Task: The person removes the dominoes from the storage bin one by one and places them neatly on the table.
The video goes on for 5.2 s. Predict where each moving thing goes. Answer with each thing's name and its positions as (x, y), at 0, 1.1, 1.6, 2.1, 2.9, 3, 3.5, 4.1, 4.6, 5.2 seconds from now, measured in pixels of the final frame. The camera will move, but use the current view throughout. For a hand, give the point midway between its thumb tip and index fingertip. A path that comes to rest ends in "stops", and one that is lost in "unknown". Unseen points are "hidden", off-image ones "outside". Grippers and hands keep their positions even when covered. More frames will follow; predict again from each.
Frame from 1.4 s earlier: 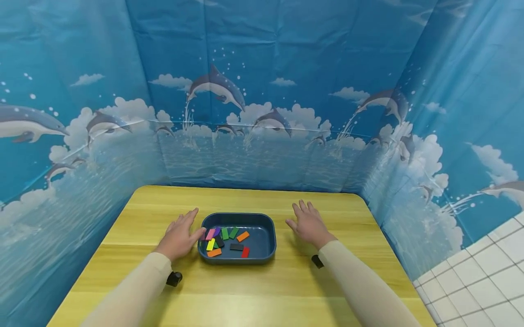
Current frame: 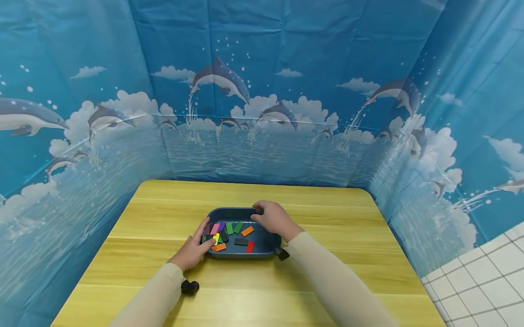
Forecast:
orange domino: (247, 231) (245, 230) (246, 230) (247, 229) (247, 228) (247, 228) (246, 228) (266, 210) (291, 219) (289, 218)
right hand: (260, 213) (255, 231) (254, 231) (254, 230) (254, 229) (254, 230) (255, 230) (274, 210) (300, 218) (298, 217)

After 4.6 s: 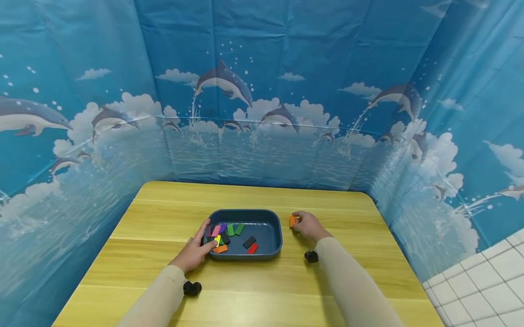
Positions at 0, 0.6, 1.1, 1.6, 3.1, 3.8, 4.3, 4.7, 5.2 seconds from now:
dark green domino: (239, 229) (239, 229) (239, 229) (239, 229) (239, 229) (239, 229) (244, 215) (282, 206) (299, 221)
right hand: (301, 221) (300, 219) (275, 203) (249, 217) (246, 230) (247, 231) (253, 216) (289, 207) (307, 220)

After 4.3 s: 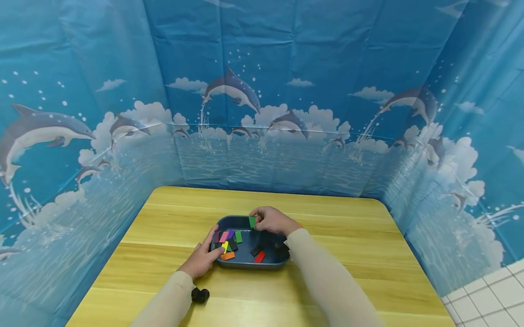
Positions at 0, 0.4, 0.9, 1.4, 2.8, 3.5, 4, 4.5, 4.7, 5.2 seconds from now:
dark green domino: (252, 222) (291, 212) (308, 228) stops
right hand: (261, 222) (298, 213) (317, 227) (316, 229) (315, 229) (304, 213) (262, 219) (247, 229) (247, 233) (247, 236)

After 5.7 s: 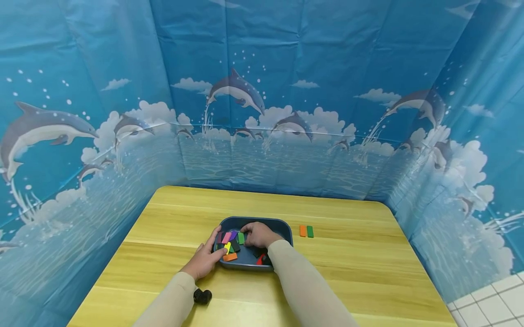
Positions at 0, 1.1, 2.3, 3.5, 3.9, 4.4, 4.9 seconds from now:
light green domino: (241, 238) (244, 235) (323, 223) (319, 233) stops
right hand: (250, 239) (255, 235) (332, 223) (329, 233) stops

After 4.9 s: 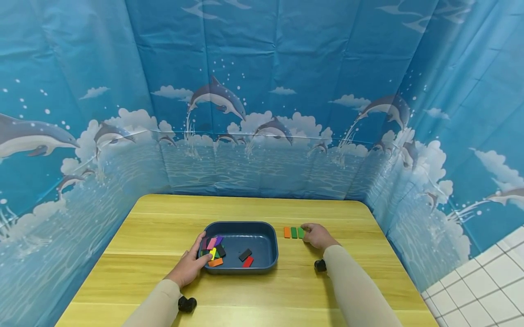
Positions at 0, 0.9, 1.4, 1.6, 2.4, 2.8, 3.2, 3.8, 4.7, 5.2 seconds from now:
black domino: (245, 255) (245, 255) (245, 255) (245, 255) (245, 255) (245, 255) (243, 254) (241, 248) (239, 243) (260, 215)
right hand: (311, 233) (309, 225) (270, 215) (256, 219) (246, 240) (251, 249) (251, 251) (249, 249) (246, 245) (267, 216)

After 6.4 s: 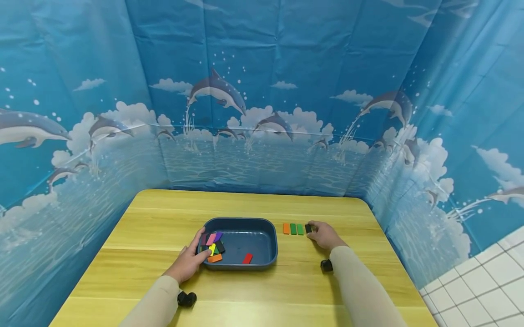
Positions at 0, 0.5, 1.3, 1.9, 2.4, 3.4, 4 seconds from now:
right hand: (316, 229) (314, 229) (314, 228) (314, 212) (257, 207) (230, 244) (229, 245)

